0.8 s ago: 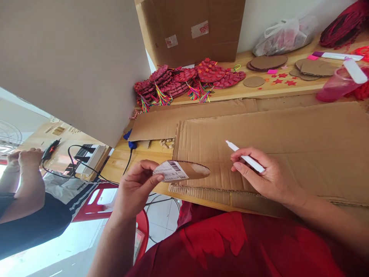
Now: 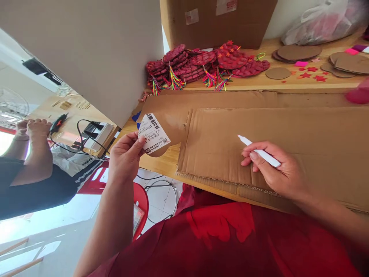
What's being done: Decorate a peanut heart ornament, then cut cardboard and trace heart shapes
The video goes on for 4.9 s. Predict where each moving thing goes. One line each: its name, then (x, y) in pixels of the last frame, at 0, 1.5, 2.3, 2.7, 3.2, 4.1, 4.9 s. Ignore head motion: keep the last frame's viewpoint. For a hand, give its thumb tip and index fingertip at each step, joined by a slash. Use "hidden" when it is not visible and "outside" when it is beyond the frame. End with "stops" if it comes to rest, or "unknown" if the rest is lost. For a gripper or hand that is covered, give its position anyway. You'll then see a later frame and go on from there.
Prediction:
heart-shaped cardboard template with white label: (154, 135) (213, 122) (212, 122) (213, 122) (213, 123) stops
white marker pen: (259, 152) (263, 149) (263, 148) (263, 148) (263, 148) (264, 147) (245, 116)
left hand: (147, 136)/(143, 134) (197, 116)/(195, 104) (205, 131)/(204, 109) (205, 132)/(205, 114) (205, 133)/(206, 117) (182, 106)/(187, 107) (191, 113)/(194, 110)
right hand: (250, 153)/(245, 153) (256, 153)/(249, 150) (256, 154)/(248, 151) (255, 154)/(247, 151) (254, 153)/(247, 151) (256, 151)/(249, 151) (231, 137)/(230, 125)

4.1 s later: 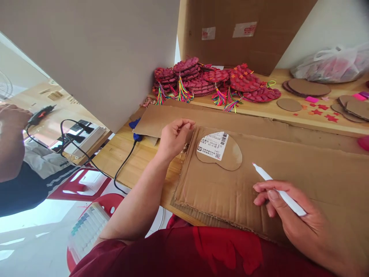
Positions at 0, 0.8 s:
white marker pen: (280, 190) (260, 150)
left hand: (190, 124)/(195, 125) (199, 133)/(202, 131)
right hand: (270, 194)/(260, 189) (241, 170)/(242, 156)

